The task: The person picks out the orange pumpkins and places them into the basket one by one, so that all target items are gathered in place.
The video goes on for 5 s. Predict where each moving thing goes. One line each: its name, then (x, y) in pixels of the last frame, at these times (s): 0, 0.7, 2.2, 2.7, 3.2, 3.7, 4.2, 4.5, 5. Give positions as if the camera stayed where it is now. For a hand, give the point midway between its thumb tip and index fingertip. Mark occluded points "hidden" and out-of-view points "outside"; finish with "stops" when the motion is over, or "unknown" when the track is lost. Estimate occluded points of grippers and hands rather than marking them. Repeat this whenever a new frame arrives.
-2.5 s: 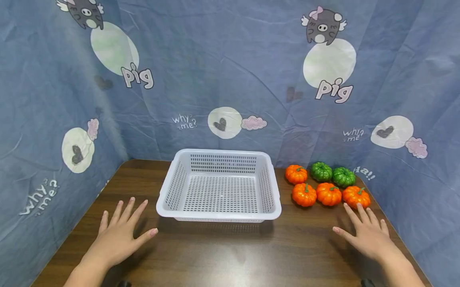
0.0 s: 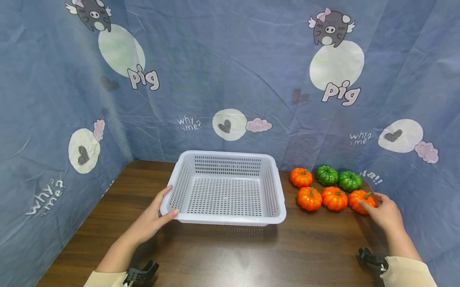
small orange pumpkin: (362, 202) (363, 202) (367, 204) (369, 204) (364, 198) (350, 191) (330, 186) (314, 186) (290, 188)
right hand: (359, 196) (359, 199) (364, 200) (365, 200) (360, 196) (347, 189) (327, 183) (311, 183) (287, 185)

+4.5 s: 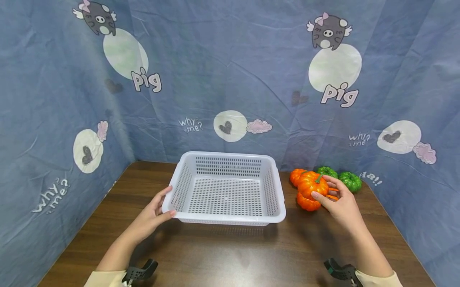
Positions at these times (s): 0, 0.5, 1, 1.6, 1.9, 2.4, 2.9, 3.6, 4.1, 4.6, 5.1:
small orange pumpkin: (313, 186) (289, 187) (268, 187) (248, 190) (238, 190) (221, 192) (209, 195) (202, 197) (200, 199) stops
right hand: (311, 183) (287, 185) (264, 186) (244, 188) (234, 187) (216, 189) (203, 193) (195, 193) stops

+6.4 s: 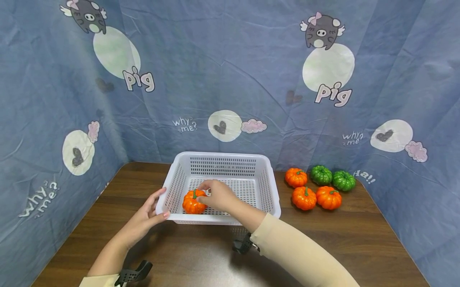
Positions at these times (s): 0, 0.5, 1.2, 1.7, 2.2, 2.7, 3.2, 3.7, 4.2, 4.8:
right hand: (191, 195) (196, 194) (214, 194) (232, 195) (250, 193) (272, 192) (292, 192) (312, 192) (322, 191) (328, 193)

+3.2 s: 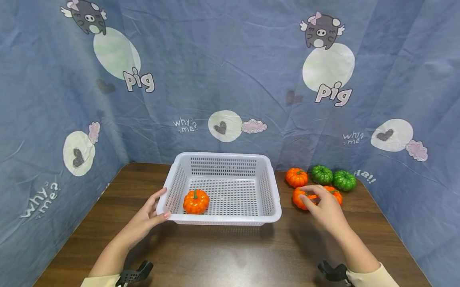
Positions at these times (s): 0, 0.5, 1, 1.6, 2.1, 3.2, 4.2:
right hand: (293, 192) (313, 191) (322, 191) (329, 192) (328, 193) (327, 196) (332, 191)

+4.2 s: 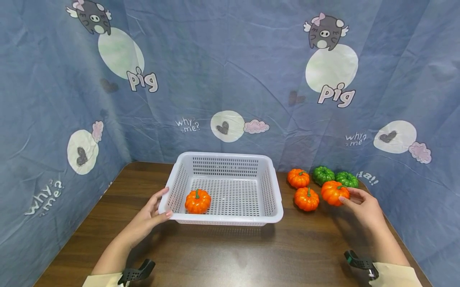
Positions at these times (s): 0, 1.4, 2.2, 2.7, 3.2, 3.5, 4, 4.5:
small orange pumpkin: (335, 193) (309, 178) (283, 172) (265, 167) (247, 167) (237, 164) (227, 168) (219, 172)
right hand: (334, 192) (311, 177) (284, 169) (265, 164) (246, 163) (237, 161) (225, 163) (217, 168)

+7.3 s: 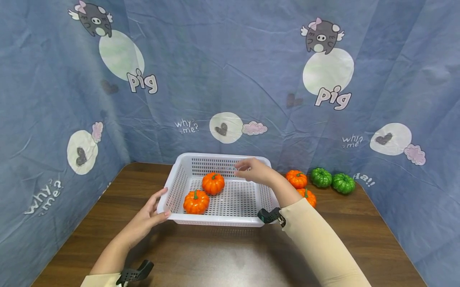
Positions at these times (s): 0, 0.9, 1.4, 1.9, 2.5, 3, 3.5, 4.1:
right hand: (228, 171) (250, 178) (266, 184) (278, 189) (292, 195) (303, 197) (306, 199) (302, 197)

